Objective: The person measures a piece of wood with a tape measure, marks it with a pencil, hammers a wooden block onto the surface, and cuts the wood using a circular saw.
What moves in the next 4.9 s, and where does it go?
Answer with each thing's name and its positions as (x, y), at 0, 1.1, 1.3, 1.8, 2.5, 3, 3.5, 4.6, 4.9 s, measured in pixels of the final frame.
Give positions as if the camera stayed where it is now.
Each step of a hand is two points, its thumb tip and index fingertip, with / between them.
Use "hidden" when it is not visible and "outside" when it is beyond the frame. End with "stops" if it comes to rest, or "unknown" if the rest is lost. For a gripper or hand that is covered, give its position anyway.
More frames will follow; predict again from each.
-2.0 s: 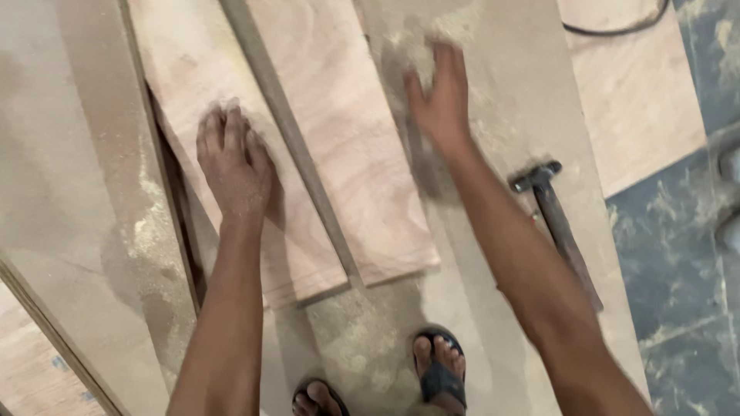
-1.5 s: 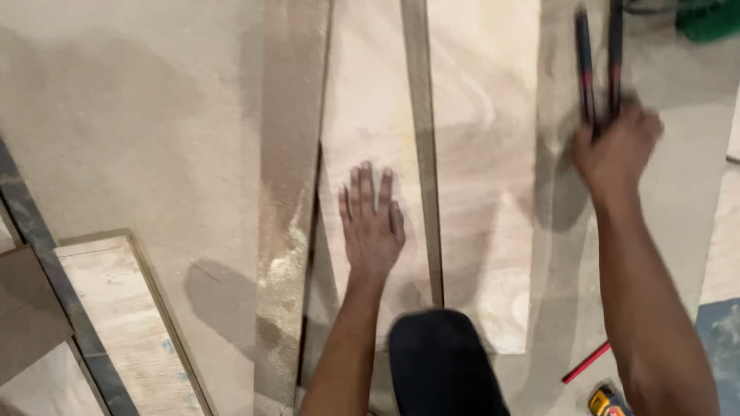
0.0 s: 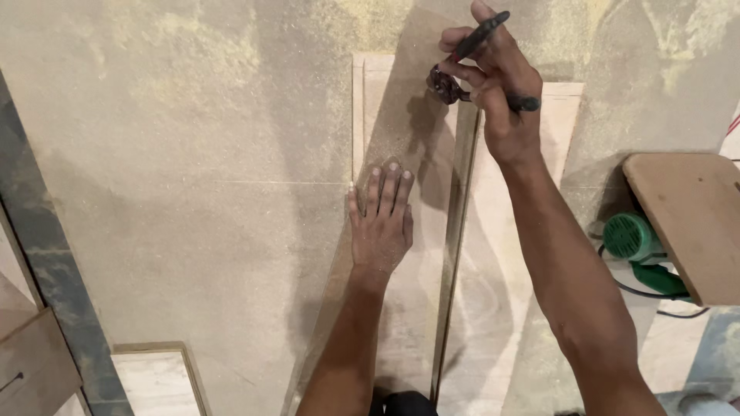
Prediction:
pincers with black and red handles: hidden outside outside (546, 252) outside outside outside stops
long brown wooden strip: (368, 237) (368, 237) (368, 237) (368, 237) (343, 150) (357, 375) outside stops
plywood plank with swirling grain: (499, 260) (499, 260) (499, 260) (499, 260) (499, 260) (499, 260) (580, 279) (541, 415) outside
left hand: (406, 208)/(407, 173) (391, 206)/(389, 176) (390, 204)/(388, 175) (382, 185)/(378, 151) (336, 275)/(298, 209) (356, 370)/(300, 340) (340, 376)/(296, 369) outside outside
right hand: (488, 92)/(482, 16) (420, 48)/(394, 47) (403, 75)/(380, 57) unknown

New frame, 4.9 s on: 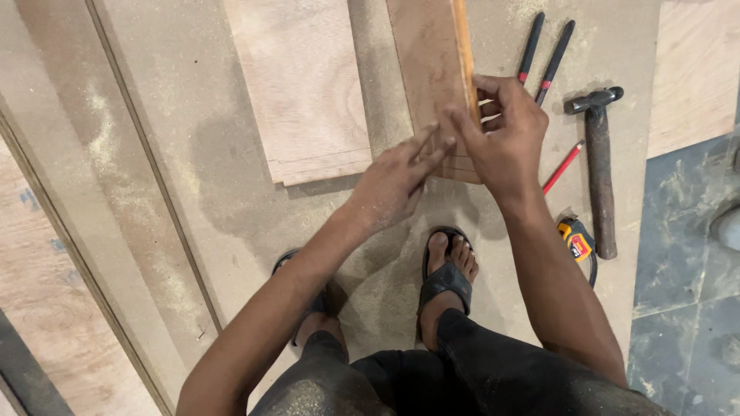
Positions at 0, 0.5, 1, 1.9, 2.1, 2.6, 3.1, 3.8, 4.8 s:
plywood plank with swirling grain: (430, 52) (435, 55) (432, 28) outside outside stops
plywood plank with yellow streak: (301, 58) (301, 58) (301, 58) (301, 58) outside outside outside outside (241, 38)
plywood plank with pencilled circle: (243, 64) (243, 64) (243, 64) (243, 64) (243, 64) (243, 64) outside (245, 5) (52, 360)
left hand: (425, 177)/(458, 142) (431, 189)/(452, 153) (429, 190)/(447, 154) (354, 130)/(291, 98) (338, 126)/(275, 96) (288, 118)/(258, 102) (349, 101)/(277, 70) (340, 117)/(233, 92) outside
right hand: (460, 104)/(474, 87) (516, 65)/(509, 71) (498, 67)/(506, 71) (458, 98)/(462, 110) (449, 98)/(461, 79) (358, 103)/(382, 85) (439, 93)/(442, 107) (427, 97)/(445, 95) (312, 143)/(317, 116)

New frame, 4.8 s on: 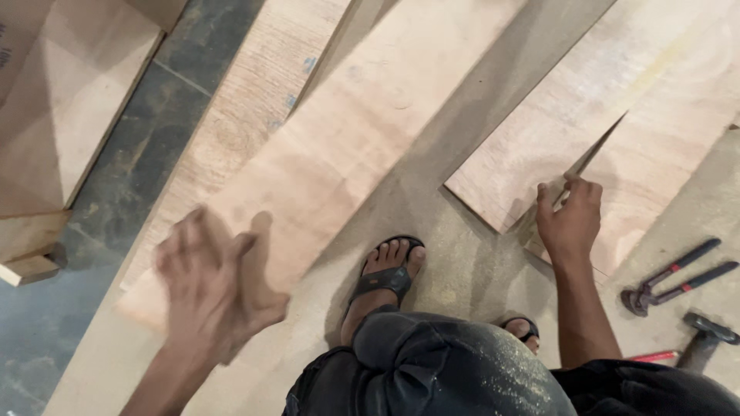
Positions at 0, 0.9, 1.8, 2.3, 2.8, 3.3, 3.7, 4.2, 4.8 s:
plywood plank with swirling grain: (671, 144) outside (701, 192) (659, 203) (633, 201) (620, 211) (590, 217) (582, 218) (621, 175)
plywood plank with yellow streak: (601, 87) (700, 129) (634, 122) (600, 123) (574, 133) (568, 146) (544, 157) (535, 157) (564, 116)
plywood plank with pencilled circle: (347, 133) (398, 69) stops
left hand: (283, 312)/(249, 237) (337, 243)/(318, 198) (566, 229)/(583, 192) (565, 210)/(585, 171) (556, 210)/(579, 173) (531, 286)/(570, 234) (525, 284)/(559, 236) (523, 280)/(556, 235) (523, 279)/(560, 243)
right hand: (541, 186)/(564, 175) (655, 217)/(700, 208) (669, 270)/(680, 283) (648, 264)/(674, 269) (625, 234)/(667, 251) (630, 216)/(676, 243) (630, 212)/(676, 239) (626, 213)/(680, 240) (652, 348)/(676, 349)

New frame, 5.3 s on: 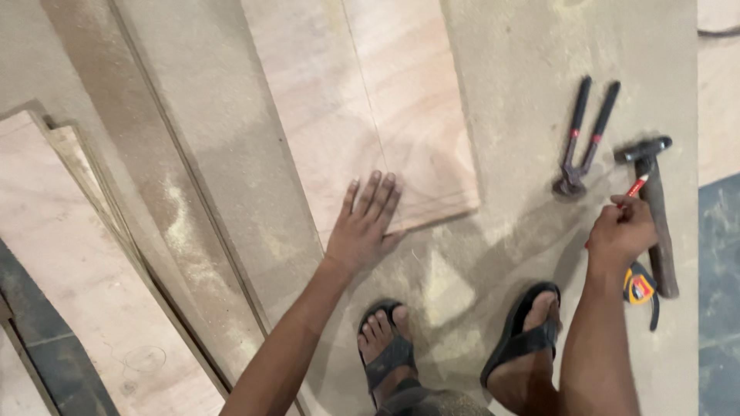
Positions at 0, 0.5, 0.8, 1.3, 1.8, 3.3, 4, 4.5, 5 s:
red pencil: (624, 201) (465, 89) outside outside outside outside outside outside outside
left hand: (405, 233)/(396, 184) (404, 236)/(396, 185) (337, 112)/(308, 62) (309, 56)/(301, 12) (354, 80)/(353, 45) (323, 68)/(304, 36) (318, 80)/(312, 37) (320, 73)/(313, 33) (332, 82)/(330, 57)
right hand: (618, 208)/(613, 201) (465, 92)/(455, 83) outside outside outside outside outside outside outside

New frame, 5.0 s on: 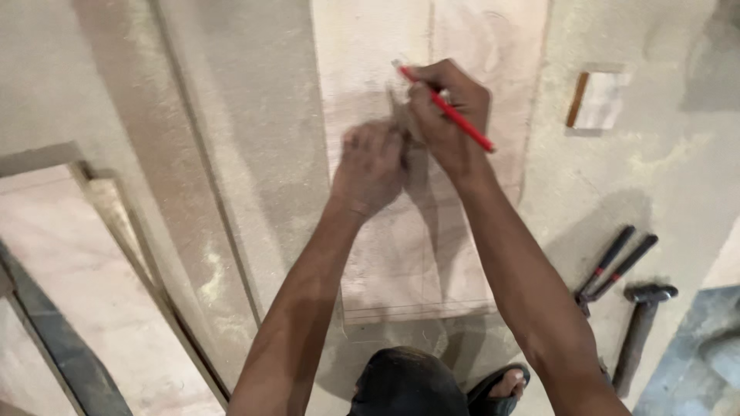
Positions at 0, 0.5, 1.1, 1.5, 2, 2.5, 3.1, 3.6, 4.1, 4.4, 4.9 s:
plywood plank with swirling grain: (488, 98) (488, 98) (488, 98) (488, 98) (488, 98) (488, 98) (504, 171) (449, 169) (425, 169) (418, 182) (405, 207)
plywood plank with yellow streak: (372, 104) (372, 104) (372, 104) (372, 104) (372, 104) (372, 104) (378, 101) (367, 111) (350, 130) (351, 151) (343, 186)
red pencil: (446, 107) (407, 123) (380, 96) (413, 110) (446, 119) (500, 302) (526, 289) (478, 300) (452, 291) (451, 278) (442, 273)
left hand: (396, 157)/(403, 130) (413, 175)/(410, 152) (419, 174)/(414, 151) (416, 169)/(413, 153) (416, 165)/(405, 162) (356, 215)/(320, 183) (348, 285)/(342, 256) (340, 280)/(331, 251) (364, 294)/(354, 266) (366, 281)/(357, 255) (360, 278)/(352, 253)
right hand: (420, 83)/(413, 79) (370, 91)/(370, 84) (360, 79)/(356, 72) (384, 91)/(380, 88) (425, 91)/(420, 74) (481, 288)/(519, 278) (519, 278)/(503, 277) (474, 287)/(465, 286) (451, 274)/(454, 268) (445, 268)/(460, 259) (437, 265)/(452, 256)

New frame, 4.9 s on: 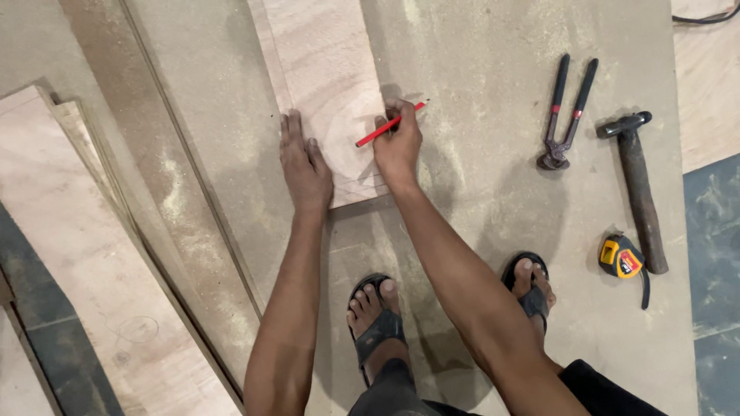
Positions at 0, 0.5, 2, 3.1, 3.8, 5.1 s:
plywood plank with swirling grain: (327, 64) (338, 168) stops
plywood plank with yellow streak: (275, 69) (292, 179) stops
red pencil: (388, 126) (530, 192) (428, 164) (408, 189) (417, 196) (417, 200)
yellow and black tape measure: (621, 257) (621, 257) (404, 174) (385, 154) stops
left hand: (312, 142)/(295, 114) (357, 150)/(352, 116) (311, 209)/(313, 220) (311, 209)/(312, 220) (312, 211)/(312, 221) (314, 214)/(314, 224)
right hand: (380, 118)/(390, 105) (525, 192)/(540, 164) (404, 161)/(412, 158) (376, 181)/(372, 172) (381, 192)/(379, 185) (382, 195)/(383, 190)

